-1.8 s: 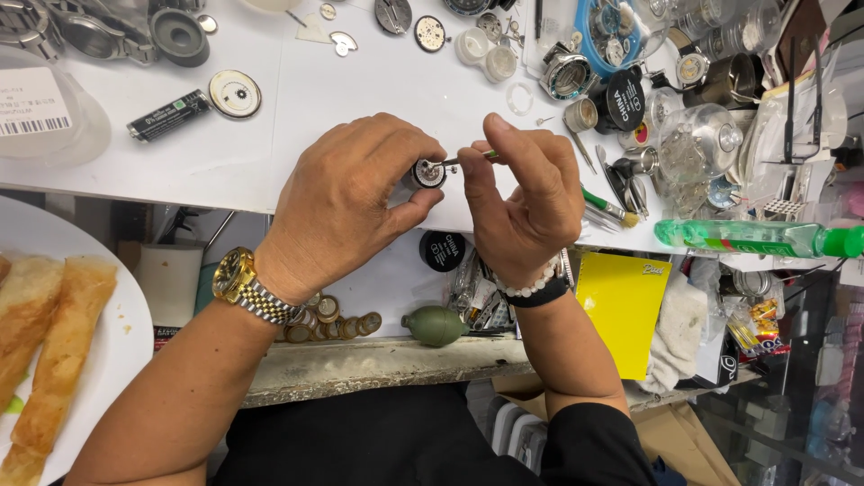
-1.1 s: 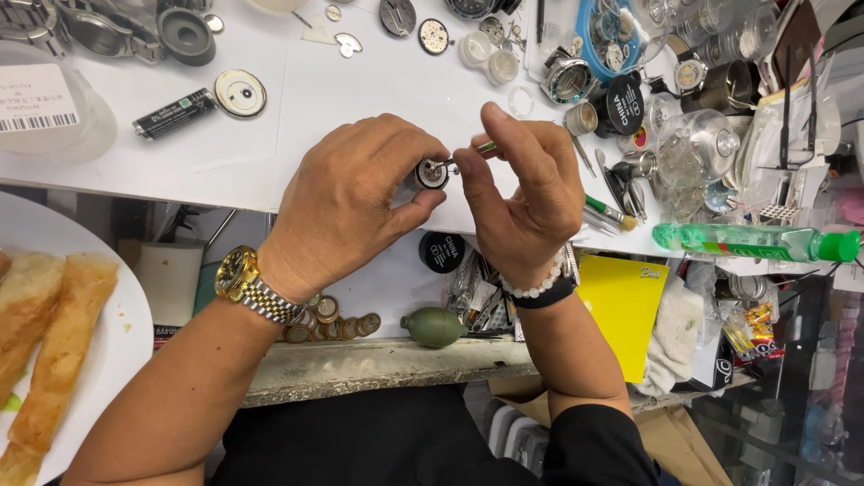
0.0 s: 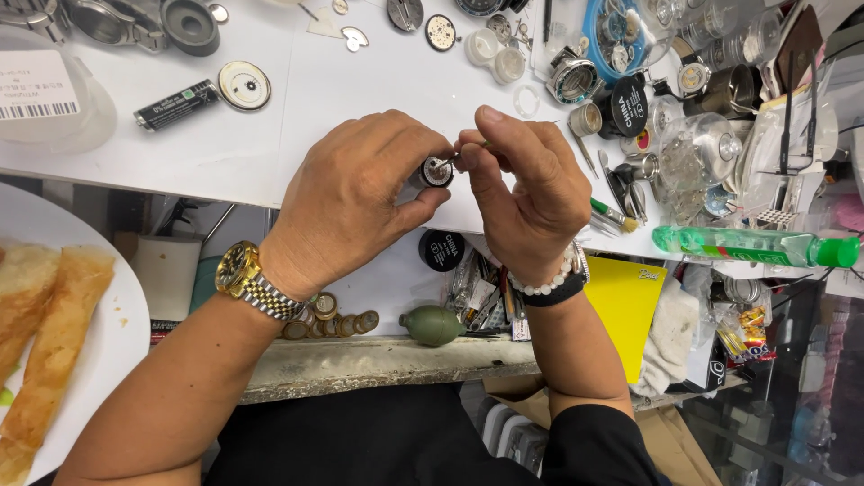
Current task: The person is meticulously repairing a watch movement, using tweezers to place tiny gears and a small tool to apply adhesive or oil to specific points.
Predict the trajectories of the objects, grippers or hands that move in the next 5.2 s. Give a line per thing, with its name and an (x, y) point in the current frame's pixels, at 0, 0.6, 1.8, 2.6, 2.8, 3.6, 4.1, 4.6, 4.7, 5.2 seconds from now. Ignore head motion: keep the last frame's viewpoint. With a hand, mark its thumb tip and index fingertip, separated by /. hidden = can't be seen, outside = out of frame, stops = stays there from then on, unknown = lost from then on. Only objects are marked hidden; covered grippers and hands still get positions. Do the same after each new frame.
right hand: (475, 148)/(491, 122) (477, 147)/(499, 113) (482, 151)/(514, 113) (475, 153)/(489, 125) (466, 153)/(480, 130) (476, 144)/(504, 105) (477, 146)/(506, 108) (490, 157)/(524, 113) (490, 157)/(522, 114) (488, 156)/(515, 114)

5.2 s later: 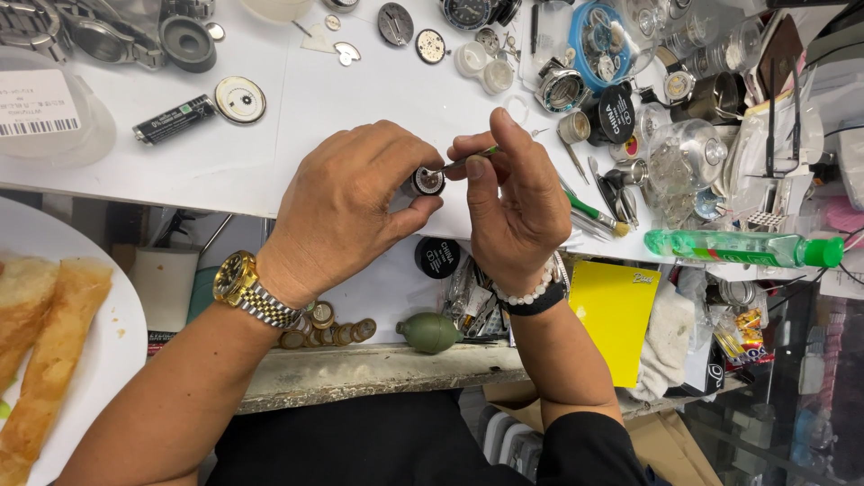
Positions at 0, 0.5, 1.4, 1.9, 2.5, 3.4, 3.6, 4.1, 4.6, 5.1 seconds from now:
small green-handled precision screwdriver: (470, 157) (467, 160) (467, 154) (466, 155) (467, 155) (482, 174) stops
left hand: (435, 197)/(431, 167) (435, 198)/(429, 169) (437, 199)/(429, 162) (436, 200)/(429, 163) (438, 200)/(429, 163) (438, 199)/(431, 143) stops
right hand: (478, 163)/(502, 122) (476, 163)/(494, 131) (472, 157)/(500, 117) (471, 157)/(499, 122) (470, 158)/(499, 124) (479, 180)/(528, 143) (476, 179)/(525, 145) (476, 183)/(522, 147) (475, 184)/(508, 152) (477, 184)/(516, 152)

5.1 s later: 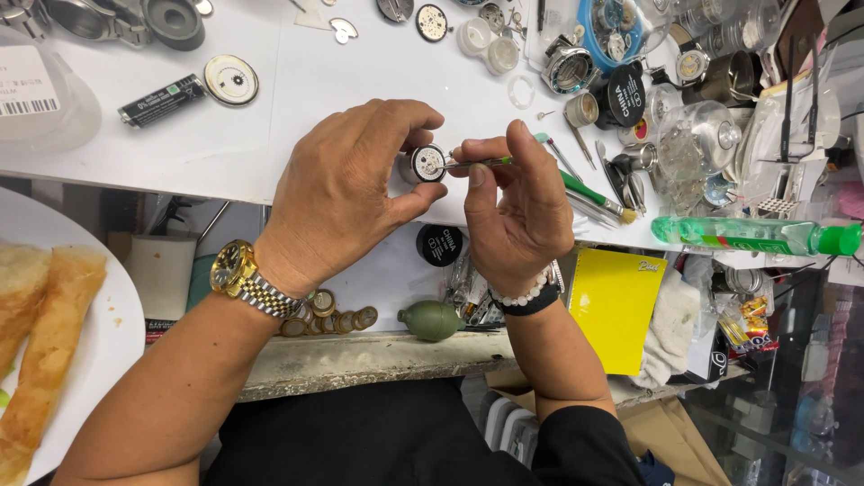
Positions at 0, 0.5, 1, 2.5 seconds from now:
right hand: (480, 169)/(522, 134) (477, 166)/(511, 129) (472, 163)/(500, 133) (470, 166)/(488, 152)

